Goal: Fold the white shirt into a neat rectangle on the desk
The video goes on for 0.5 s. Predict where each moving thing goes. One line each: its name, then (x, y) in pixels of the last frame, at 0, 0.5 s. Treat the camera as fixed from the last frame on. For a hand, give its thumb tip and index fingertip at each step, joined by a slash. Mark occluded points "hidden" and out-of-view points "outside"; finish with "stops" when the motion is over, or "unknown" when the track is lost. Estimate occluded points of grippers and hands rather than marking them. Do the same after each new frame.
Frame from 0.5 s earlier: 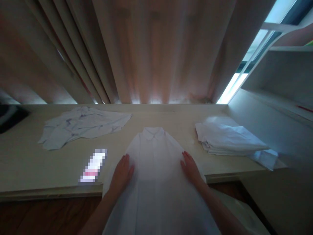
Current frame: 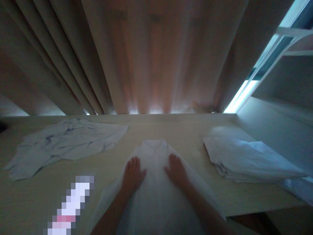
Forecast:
white collared button-up shirt: (155, 189) (155, 171)
left hand: (144, 170)/(139, 159) (148, 145)/(142, 138)
right hand: (166, 167)/(170, 157) (164, 143)/(167, 136)

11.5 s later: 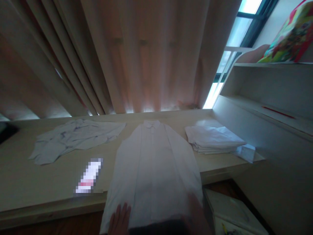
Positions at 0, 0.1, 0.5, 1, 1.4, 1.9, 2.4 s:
right hand: (187, 215)/(189, 195) (186, 217)/(187, 195) (188, 220)/(181, 201) (199, 222)/(191, 204) (199, 217)/(192, 205) (200, 212)/(195, 206) (193, 221)/(189, 203)

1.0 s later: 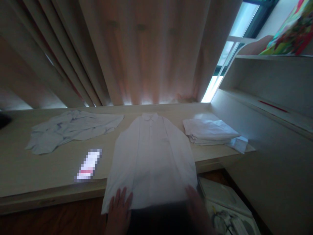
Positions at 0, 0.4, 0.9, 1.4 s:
right hand: (192, 204)/(185, 189) (193, 200)/(187, 190) (193, 196)/(189, 191) (187, 203)/(183, 188)

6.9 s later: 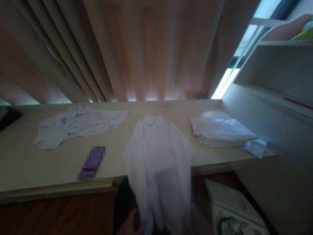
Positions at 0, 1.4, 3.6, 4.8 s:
left hand: (144, 220)/(144, 214) (127, 173)/(129, 174) (91, 164)/(88, 163) (134, 185)/(133, 185)
right hand: (184, 217)/(184, 206) (148, 189)/(145, 187) unknown

